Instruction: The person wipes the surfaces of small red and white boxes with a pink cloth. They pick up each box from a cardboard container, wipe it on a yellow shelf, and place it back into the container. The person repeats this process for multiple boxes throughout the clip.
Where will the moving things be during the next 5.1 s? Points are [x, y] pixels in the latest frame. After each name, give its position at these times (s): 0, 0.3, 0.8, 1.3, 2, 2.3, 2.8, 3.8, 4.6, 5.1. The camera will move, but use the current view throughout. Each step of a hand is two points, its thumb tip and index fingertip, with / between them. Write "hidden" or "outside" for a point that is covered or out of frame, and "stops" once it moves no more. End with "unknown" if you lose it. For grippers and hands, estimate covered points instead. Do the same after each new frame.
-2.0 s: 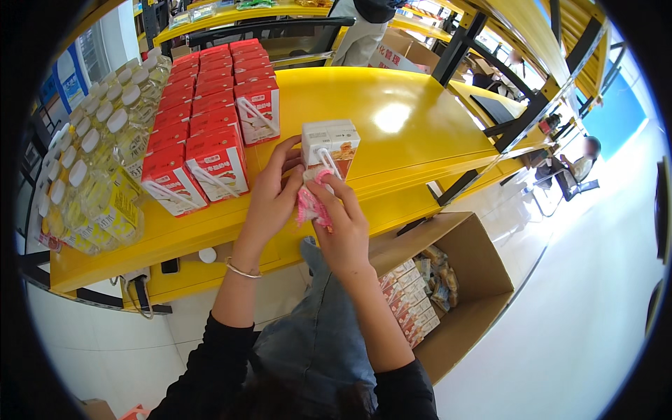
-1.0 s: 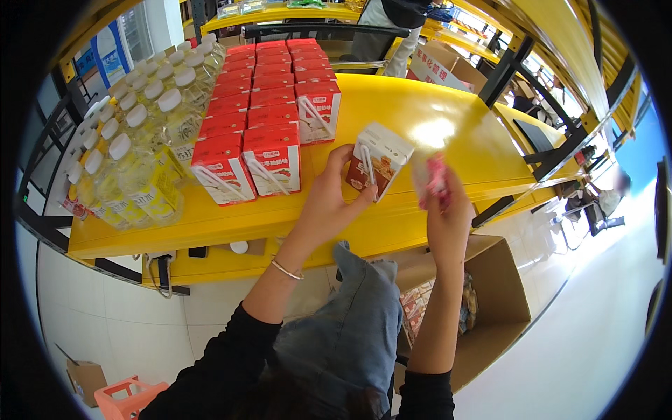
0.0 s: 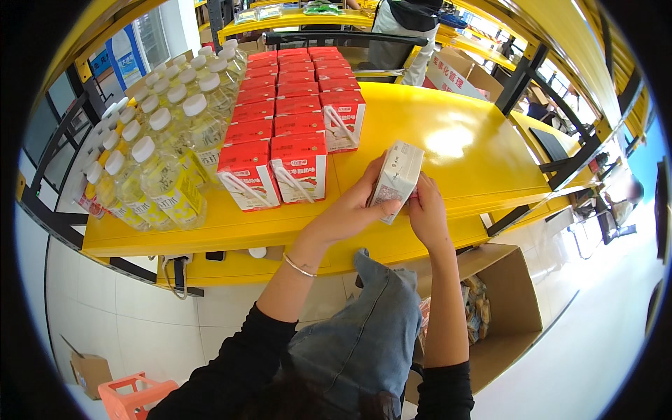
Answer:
pink and white cloth: [414, 194] [412, 188] [396, 259] [390, 328] [444, 342] [475, 237] [433, 135] [359, 83] [348, 85] [341, 85]
red-brown and white milk carton: [396, 182] [388, 182] [351, 239] [340, 343] [416, 330] [446, 225] [410, 133] [357, 72] [345, 66] [343, 65]
left hand: [406, 204]/[396, 156] [395, 199]/[389, 158] [365, 271]/[332, 203] [357, 358]/[329, 305] [406, 345]/[397, 306] [421, 243]/[436, 200] [392, 124]/[404, 110] [352, 56]/[354, 55] [338, 35]/[330, 50] [340, 37]/[327, 51]
right hand: [415, 193]/[406, 176] [410, 196]/[401, 183] [385, 259]/[378, 237] [383, 329]/[373, 318] [411, 333]/[443, 308] [447, 231]/[460, 202] [414, 134]/[422, 117] [358, 89]/[368, 85] [343, 99]/[354, 80] [338, 100]/[355, 76]

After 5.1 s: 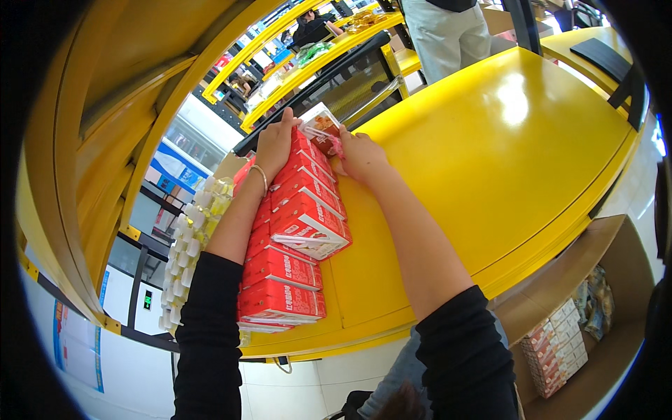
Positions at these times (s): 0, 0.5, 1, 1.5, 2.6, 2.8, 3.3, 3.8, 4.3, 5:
pink and white cloth: [336, 148] [337, 143] [334, 150] hidden [574, 391] [548, 400] [563, 389] [586, 369] [623, 327] [468, 288]
red-brown and white milk carton: hidden hidden hidden hidden hidden [553, 385] [547, 383] [556, 382] [618, 295] [458, 248]
left hand: [290, 110]/[300, 124] [291, 110]/[301, 122] [293, 112]/[301, 123] [277, 106]/[283, 112] [579, 368]/[586, 350] [548, 398]/[544, 389] [531, 389]/[528, 394] [540, 381]/[538, 380] [598, 323]/[585, 293] [453, 278]/[431, 258]
right hand: [341, 167]/[346, 128] [340, 163]/[345, 124] [335, 166]/[345, 126] [328, 142]/[332, 127] [575, 384]/[582, 375] [546, 397]/[559, 385] [541, 391]/[561, 373] [548, 393]/[562, 385] [616, 325]/[646, 294] [471, 301]/[456, 260]

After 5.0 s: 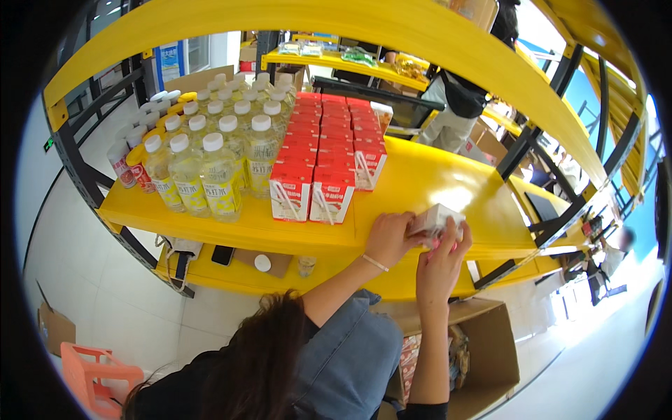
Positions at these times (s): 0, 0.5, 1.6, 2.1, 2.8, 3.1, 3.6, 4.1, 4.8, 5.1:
pink and white cloth: [445, 237] [488, 227] [456, 233] [450, 245] [436, 250] [433, 228] [427, 261] [437, 243] [431, 252] [441, 246]
red-brown and white milk carton: [436, 224] [437, 218] [434, 220] [433, 219] [435, 220] [438, 214] [435, 222] [431, 221] [431, 220] [424, 216]
left hand: [426, 238]/[416, 224] [434, 230]/[427, 201] [430, 230]/[426, 202] [430, 231]/[426, 202] [430, 228]/[426, 205] [423, 219]/[424, 208] [427, 216]/[428, 200] [420, 211]/[419, 193] [433, 234]/[426, 199] [432, 232]/[422, 195]
right hand: [437, 251]/[452, 217] [477, 228]/[495, 205] [455, 225]/[456, 219] [442, 257]/[454, 241] [432, 266]/[443, 249] [427, 244]/[443, 225] [421, 278]/[432, 265] [429, 254]/[442, 234] [436, 251]/[436, 237] [443, 256]/[446, 237]

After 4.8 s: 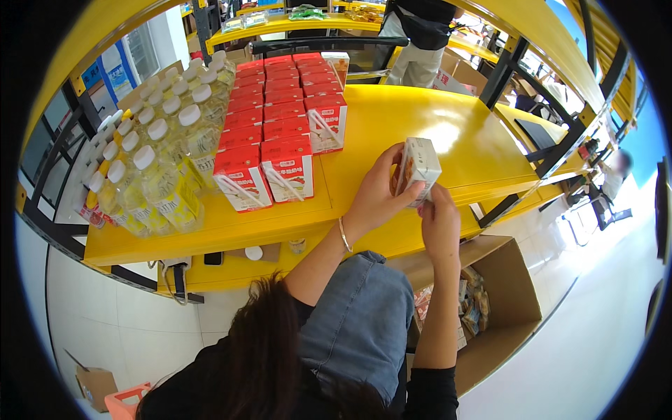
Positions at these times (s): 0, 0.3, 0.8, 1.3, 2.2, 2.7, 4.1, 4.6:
pink and white cloth: [423, 206] [433, 197] [418, 176] [430, 155] [373, 224] [401, 227] [417, 180] [414, 167]
red-brown and white milk carton: [416, 170] [407, 167] [396, 167] [391, 176] [378, 168] [382, 174] [408, 151] [406, 142]
left hand: [421, 187]/[404, 146] [419, 185]/[399, 142] [402, 174]/[387, 138] [384, 164]/[384, 149] [365, 140]/[378, 144] [376, 146]/[377, 137] [386, 174]/[384, 149] [403, 167]/[407, 137]
right hand: [428, 204]/[425, 187] [438, 208]/[437, 186] [418, 194]/[420, 173] [439, 171]/[440, 141] [379, 228]/[380, 217] [414, 222]/[404, 211] [414, 181]/[423, 165] [398, 172]/[415, 165]

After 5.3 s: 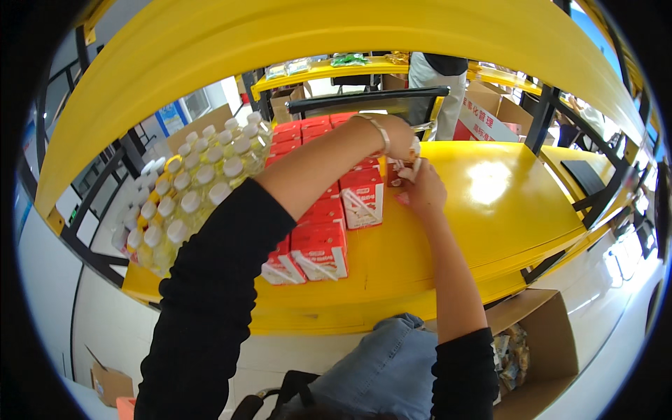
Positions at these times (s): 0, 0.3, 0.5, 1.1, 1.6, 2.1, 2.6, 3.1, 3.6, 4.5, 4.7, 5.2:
pink and white cloth: [411, 171] [387, 155] [379, 149] [376, 149] [375, 147] [374, 146] [399, 180] [429, 228] [510, 396] hidden hidden [544, 333]
red-brown and white milk carton: [402, 163] [385, 142] [378, 138] [374, 133] [370, 133] [371, 136] [362, 135] [385, 135] stops
left hand: [397, 153]/[399, 150] [371, 133]/[380, 134] [365, 127]/[374, 126] [368, 103]/[367, 98] [368, 111]/[363, 110] [374, 132]/[362, 107] [352, 126]/[349, 105] [401, 102]/[410, 78] [483, 402]/[486, 397] [449, 397]/[443, 405] [457, 394]/[454, 401] [521, 335]/[521, 314]
right hand: [402, 191]/[418, 169] [381, 168]/[398, 154] [377, 156]/[389, 149] [375, 153]/[386, 147] [378, 152]/[386, 145] [370, 168]/[386, 137] [370, 157]/[386, 125] [435, 240]/[436, 223] [506, 395]/[513, 387] [456, 404]/[466, 397] [459, 409]/[472, 403] [543, 334]/[565, 315]

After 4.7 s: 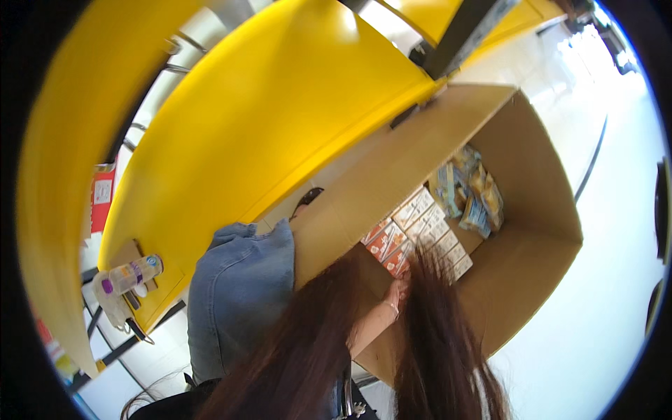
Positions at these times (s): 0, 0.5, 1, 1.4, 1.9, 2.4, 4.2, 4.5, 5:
pink and white cloth: hidden [472, 354] hidden hidden hidden hidden hidden [50, 296] hidden
left hand: [402, 276]/[405, 279] [381, 337]/[375, 253] [47, 274]/[35, 227] unknown
right hand: [418, 288]/[434, 274] [474, 342]/[574, 334] unknown

